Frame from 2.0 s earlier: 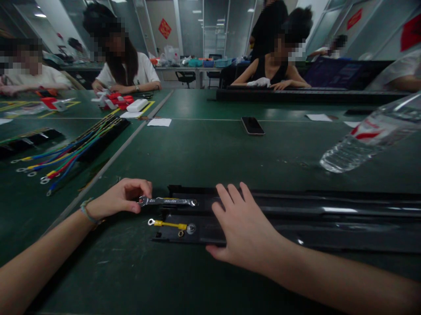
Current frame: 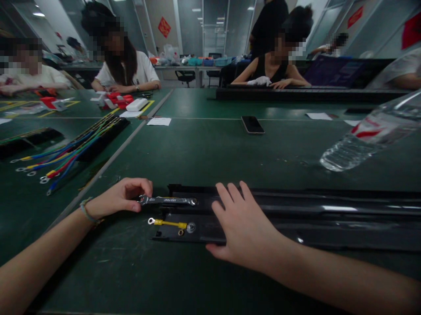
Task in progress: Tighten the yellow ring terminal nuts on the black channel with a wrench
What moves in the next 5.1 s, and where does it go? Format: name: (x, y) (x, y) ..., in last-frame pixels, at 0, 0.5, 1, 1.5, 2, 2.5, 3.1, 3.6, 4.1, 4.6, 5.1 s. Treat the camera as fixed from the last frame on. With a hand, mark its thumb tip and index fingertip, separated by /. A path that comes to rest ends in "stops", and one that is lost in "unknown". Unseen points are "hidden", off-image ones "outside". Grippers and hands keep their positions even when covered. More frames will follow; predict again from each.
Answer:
silver ratchet wrench: (168, 200) (170, 194) (171, 193) (169, 198) (169, 198) (170, 193) (168, 199) (168, 201) (172, 191) (170, 196) (169, 203)
left hand: (144, 207)/(148, 200) (149, 190)/(155, 187) (149, 190)/(155, 186) (145, 203)/(150, 196) (145, 202)/(150, 196) (148, 192)/(156, 187) (142, 207)/(149, 199) (143, 209)/(147, 199) (151, 185)/(158, 178) (146, 193)/(147, 191) (138, 208)/(137, 208)

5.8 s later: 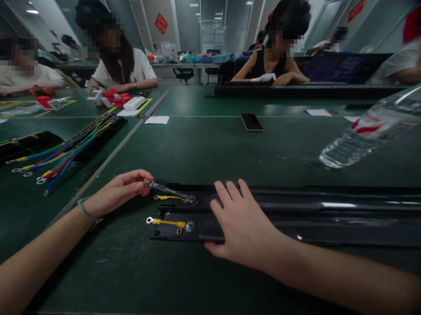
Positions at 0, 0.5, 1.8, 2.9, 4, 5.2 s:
silver ratchet wrench: (170, 191) (168, 195) (170, 190) (166, 201) (169, 191) (169, 191)
left hand: (146, 184)/(152, 180) (140, 190)/(144, 192) (146, 185)/(152, 179) (137, 207)/(140, 199) (145, 188)/(149, 182) (146, 188)/(150, 181)

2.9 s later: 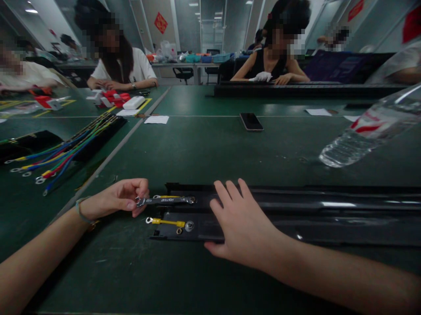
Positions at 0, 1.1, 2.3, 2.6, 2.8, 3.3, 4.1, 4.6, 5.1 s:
silver ratchet wrench: (166, 201) (169, 191) (169, 190) (170, 189) (170, 189) (165, 201) (168, 191) (169, 190) (165, 201)
left hand: (136, 206)/(140, 199) (145, 188)/(149, 182) (146, 188)/(149, 180) (148, 185)/(153, 175) (147, 186)/(152, 178) (136, 209)/(140, 199) (146, 187)/(152, 178) (146, 187)/(152, 181) (135, 209)/(141, 200)

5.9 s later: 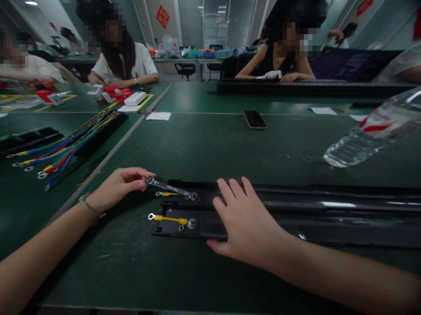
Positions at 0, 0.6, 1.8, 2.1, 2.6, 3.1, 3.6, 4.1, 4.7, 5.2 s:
silver ratchet wrench: (172, 188) (170, 190) (170, 190) (170, 189) (169, 189) (167, 198) (168, 195) (169, 190) (170, 190) (168, 198)
left hand: (148, 185)/(152, 179) (146, 188)/(150, 183) (146, 188)/(153, 182) (147, 186)/(154, 181) (146, 189)/(153, 184) (138, 206)/(147, 198) (141, 200)/(147, 192) (146, 188)/(150, 185) (145, 190)/(149, 185) (138, 207)/(145, 198)

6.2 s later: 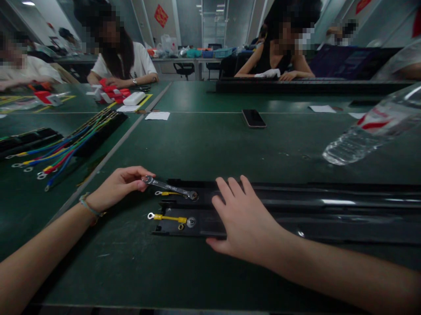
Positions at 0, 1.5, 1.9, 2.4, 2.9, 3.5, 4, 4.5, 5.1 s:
silver ratchet wrench: (170, 187) (168, 190) (171, 186) (170, 189) (166, 198) (170, 187) (172, 186) (167, 194) (168, 193)
left hand: (148, 184)/(152, 179) (145, 192)/(148, 186) (148, 182)/(155, 176) (146, 186)/(151, 181) (138, 207)/(144, 198) (149, 183)/(154, 178) (149, 181)/(156, 175) (141, 201)/(146, 193) (143, 196)/(147, 189)

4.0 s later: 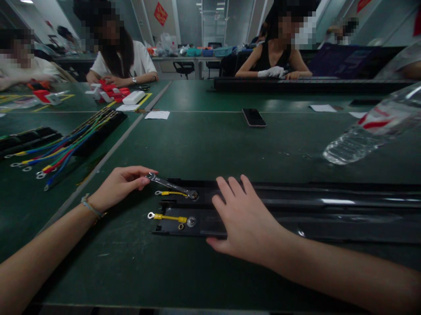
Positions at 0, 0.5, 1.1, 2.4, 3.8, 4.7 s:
silver ratchet wrench: (172, 186) (167, 194) (168, 192) (167, 195) (171, 185) (166, 197)
left hand: (149, 181)/(156, 175) (141, 200)/(146, 192) (143, 195)/(147, 188) (138, 204)/(144, 195) (148, 181)/(155, 172) (139, 202)/(144, 193)

